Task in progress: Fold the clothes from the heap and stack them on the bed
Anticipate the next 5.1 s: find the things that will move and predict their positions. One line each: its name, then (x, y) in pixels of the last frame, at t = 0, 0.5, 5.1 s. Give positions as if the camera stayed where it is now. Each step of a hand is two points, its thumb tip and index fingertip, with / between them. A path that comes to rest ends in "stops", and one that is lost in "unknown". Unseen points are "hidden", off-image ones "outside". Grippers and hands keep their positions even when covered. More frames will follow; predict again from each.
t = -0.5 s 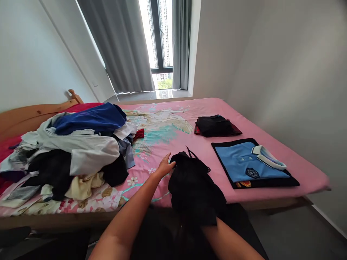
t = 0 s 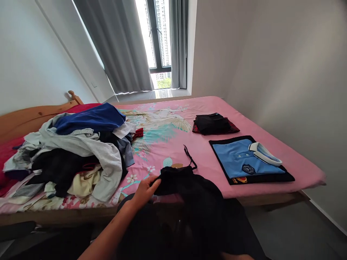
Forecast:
black drawstring shorts: (194, 194) (168, 164) (223, 232)
left hand: (161, 180)/(161, 185) (205, 207)/(206, 204) unknown

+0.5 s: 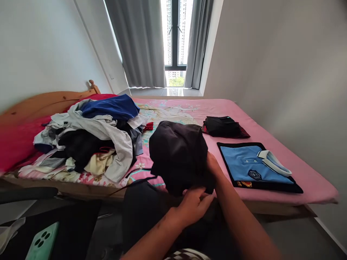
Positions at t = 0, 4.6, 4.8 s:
black drawstring shorts: (178, 155) (225, 220) (221, 207)
right hand: (202, 150)/(200, 150) (283, 192)/(272, 186) (300, 187)/(289, 180)

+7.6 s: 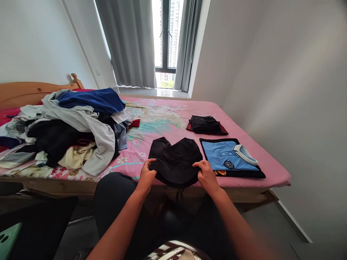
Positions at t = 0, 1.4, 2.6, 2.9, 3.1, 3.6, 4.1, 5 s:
black drawstring shorts: (175, 161) (180, 157) (185, 147) (182, 132) (173, 134) (178, 131) (171, 141) (167, 127)
left hand: (157, 169)/(155, 160) (143, 139)/(146, 138) unknown
right hand: (201, 172)/(194, 166) (218, 129)/(215, 130) (237, 97)/(241, 107) (255, 76)/(242, 80) (236, 89)/(228, 88) (229, 91)/(224, 92) (206, 102)/(204, 93) (215, 81)/(211, 77)

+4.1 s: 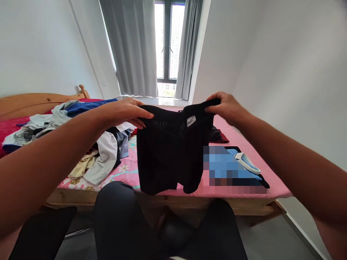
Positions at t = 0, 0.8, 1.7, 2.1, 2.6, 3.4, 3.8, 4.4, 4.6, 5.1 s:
black drawstring shorts: (173, 150) (169, 137) (149, 168) (148, 175) (146, 180) (168, 135) (169, 136) (170, 150) (170, 161) (170, 159)
left hand: (153, 117)/(153, 115) (134, 109)/(136, 105) (140, 136)/(139, 133) unknown
right hand: (206, 113)/(204, 105) (213, 95)/(210, 91) (189, 157)/(181, 151) (171, 166)/(157, 162) (176, 161)/(174, 162) (212, 106)/(210, 100) (201, 101)/(201, 97) (205, 163)/(201, 158) (209, 180)/(205, 171) (208, 181)/(206, 175)

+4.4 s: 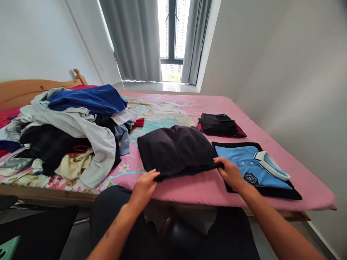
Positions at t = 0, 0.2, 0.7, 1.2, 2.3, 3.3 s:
black drawstring shorts: (176, 150) (176, 161) (176, 160) (175, 161) (173, 162) (162, 167)
left hand: (154, 181)/(159, 173) (156, 202)/(159, 190) (181, 194)/(186, 188) (180, 196)/(187, 189) (196, 200)/(192, 182) (165, 201)/(165, 200)
right hand: (221, 167)/(215, 161) (223, 186)/(218, 174) (224, 190)/(219, 180) (197, 209)/(190, 204) (208, 171)/(208, 170) (173, 199)/(164, 192)

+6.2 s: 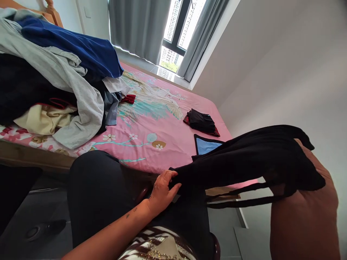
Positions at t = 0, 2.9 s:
black drawstring shorts: (247, 159) (166, 141)
left hand: (179, 184)/(179, 176) (140, 155)/(143, 151)
right hand: (290, 140)/(286, 139) (194, 145)/(194, 145)

